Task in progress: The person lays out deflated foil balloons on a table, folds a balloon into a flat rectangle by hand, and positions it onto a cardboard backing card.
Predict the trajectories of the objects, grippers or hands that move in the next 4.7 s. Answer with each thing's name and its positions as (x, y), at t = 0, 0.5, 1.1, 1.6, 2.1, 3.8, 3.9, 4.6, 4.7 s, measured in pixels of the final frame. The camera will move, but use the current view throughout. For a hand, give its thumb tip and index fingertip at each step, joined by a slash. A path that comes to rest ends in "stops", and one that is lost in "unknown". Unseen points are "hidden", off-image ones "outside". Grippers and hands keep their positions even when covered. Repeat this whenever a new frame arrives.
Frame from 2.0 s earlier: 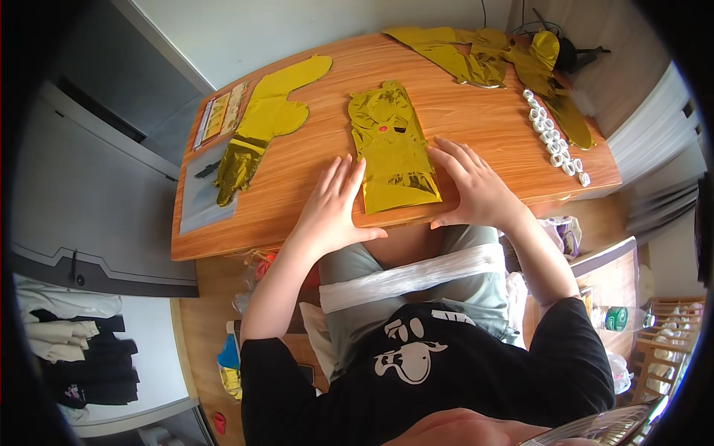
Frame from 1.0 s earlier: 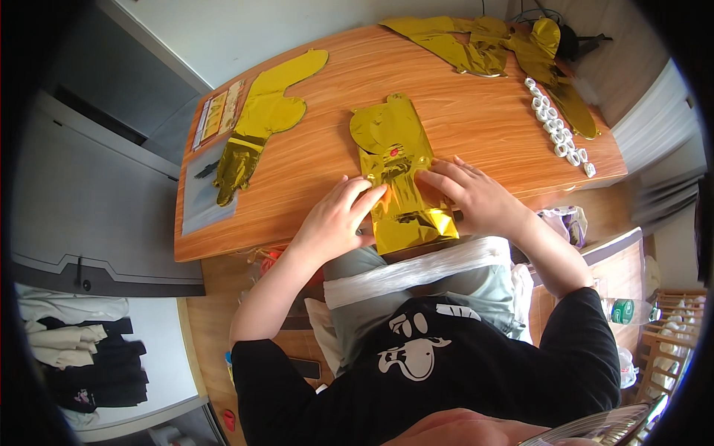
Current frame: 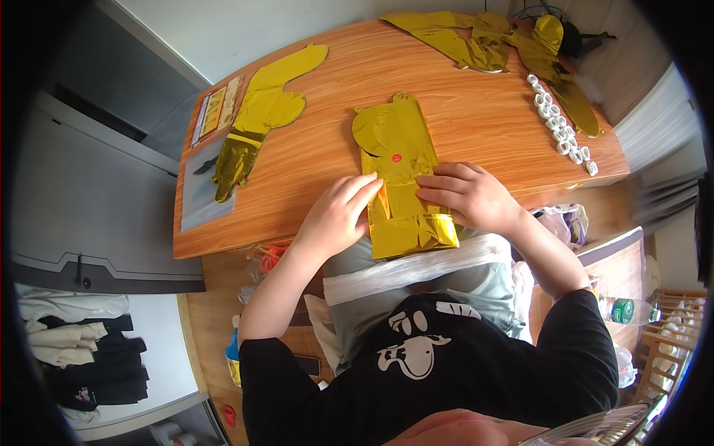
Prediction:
gold foil balloon: (403, 178) (402, 173) (394, 139) (393, 141) (399, 135) (392, 136) stops
left hand: (365, 218)/(380, 183) (366, 208)/(386, 186) (366, 176)/(341, 136) (370, 178)/(347, 133) (400, 156)/(398, 116) (356, 155)/(353, 140) (349, 162)/(348, 152) (348, 204)/(366, 181) (359, 205)/(371, 177)
right hand: (443, 207)/(425, 191) (442, 201)/(426, 186) (423, 150)/(428, 135) (420, 148)/(424, 122) (417, 146)/(425, 114) (392, 151)/(388, 113) stops

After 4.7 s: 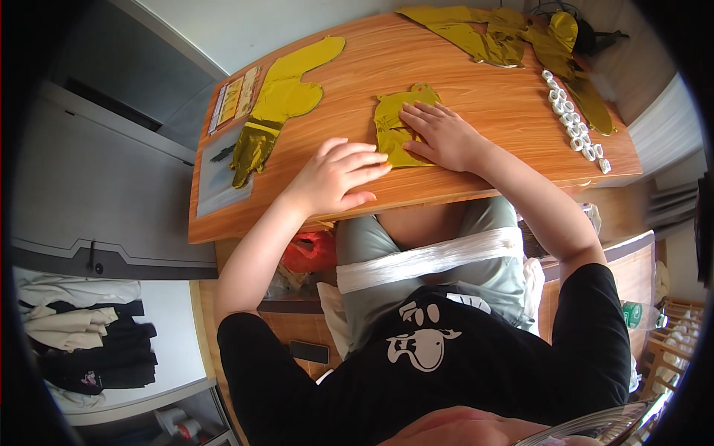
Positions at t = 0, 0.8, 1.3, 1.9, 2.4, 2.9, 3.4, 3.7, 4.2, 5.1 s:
gold foil balloon: (407, 128) (407, 122) (415, 125) (416, 125) (417, 126) (414, 126) (415, 126) (408, 147) (413, 178) (424, 171)
left hand: (374, 193)/(387, 166) (438, 140)/(414, 92) (435, 149)/(413, 106) (440, 162)/(419, 113) unknown
right hand: (408, 144)/(405, 110) (407, 144)/(403, 114) (436, 142)/(426, 106) (456, 163)/(440, 110) (451, 151)/(441, 108) (455, 159)/(439, 108) (458, 161)/(441, 111) (458, 183)/(434, 130) (456, 197)/(449, 177) (449, 155)/(454, 128)

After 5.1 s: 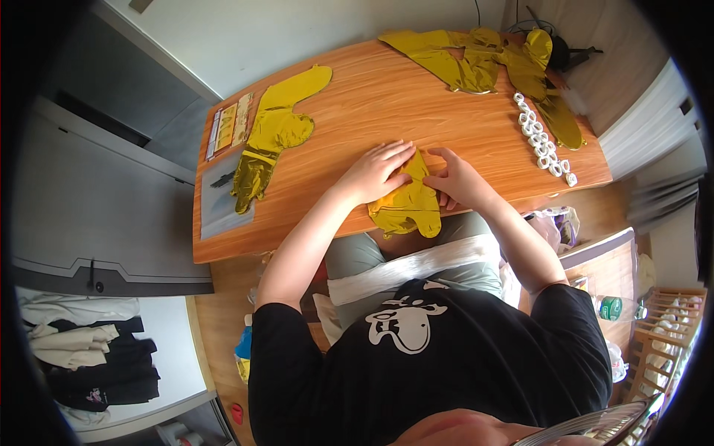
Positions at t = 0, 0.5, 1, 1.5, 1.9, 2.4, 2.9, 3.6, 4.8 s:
left hand: (408, 178)/(414, 148) (406, 171)/(412, 149) (409, 172)/(412, 153) (407, 174)/(412, 154) (409, 172)/(414, 149) (408, 173)/(413, 148) (409, 174)/(413, 149) (406, 183)/(412, 148) (412, 193)/(420, 154)
right hand: (427, 180)/(431, 154) (430, 166)/(420, 155) (424, 166)/(417, 160) (425, 169)/(415, 163) (426, 171)/(416, 166) (425, 166)/(418, 161) (427, 174)/(420, 169) (432, 183)/(419, 174) (446, 195)/(430, 186)

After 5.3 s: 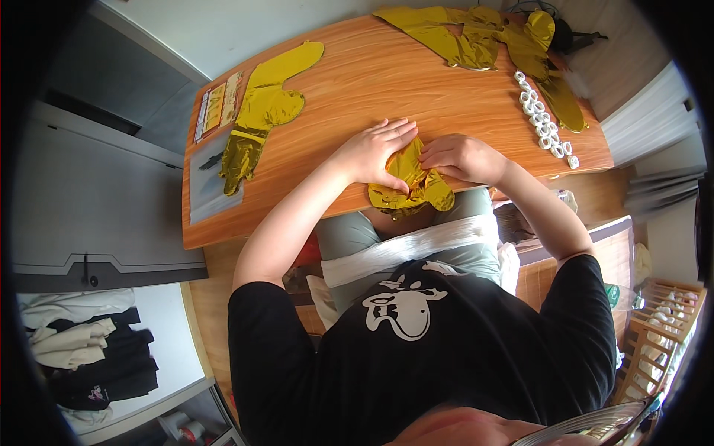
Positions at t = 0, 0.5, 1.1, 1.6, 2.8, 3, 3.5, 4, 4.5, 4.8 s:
gold foil balloon: (409, 178) (407, 178) (408, 161) (404, 154) (401, 155) (403, 160) (409, 168) stops
left hand: (405, 190)/(416, 128) (404, 183)/(415, 128) (407, 159)/(415, 109) (400, 163)/(417, 106) (387, 153)/(389, 128) (389, 161)/(385, 137) (407, 162)/(415, 126) (406, 163)/(418, 133) (406, 161)/(416, 133) unknown
right hand: (439, 172)/(430, 165) (436, 169)/(424, 163) (444, 158)/(423, 149) (441, 155)/(422, 148) (418, 147)/(412, 137) (416, 155)/(411, 144) (419, 161)/(414, 147) (431, 194)/(440, 184) (434, 192)/(438, 185) (438, 197)/(434, 183)

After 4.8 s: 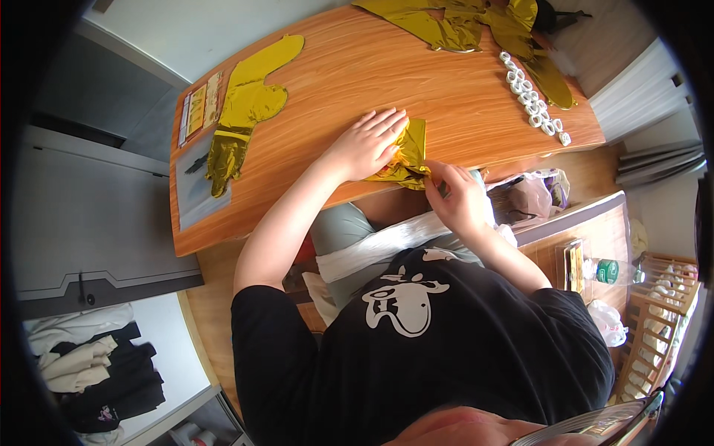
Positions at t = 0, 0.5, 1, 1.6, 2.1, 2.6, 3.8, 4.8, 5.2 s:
gold foil balloon: (403, 154) (402, 155) (402, 154) (398, 155) (390, 150) (388, 151) (394, 146) stops
right hand: (430, 181)/(426, 167) (440, 195)/(433, 181) (428, 173)/(415, 162) (401, 137)/(404, 134) (400, 134)/(404, 134) (399, 133)/(404, 130) (399, 189)/(395, 165) (406, 154)/(402, 144) (400, 147)/(388, 125)

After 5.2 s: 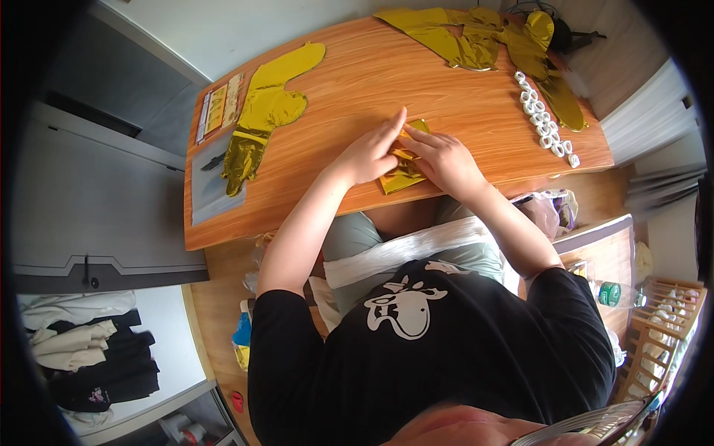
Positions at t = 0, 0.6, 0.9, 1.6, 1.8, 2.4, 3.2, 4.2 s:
left hand: (395, 159)/(405, 112) (380, 150)/(361, 132) (383, 142)/(364, 122) (385, 152)/(380, 124) (380, 152)/(363, 123) (373, 160)/(370, 137) (368, 169)/(355, 149) (369, 159)/(371, 146)
right hand: (412, 162)/(402, 140) (415, 139)/(425, 142) (416, 137)/(427, 140) (413, 149)/(414, 142) (413, 166)/(401, 146) (410, 157)/(401, 138) (395, 165)/(400, 150) (396, 162)/(397, 148)

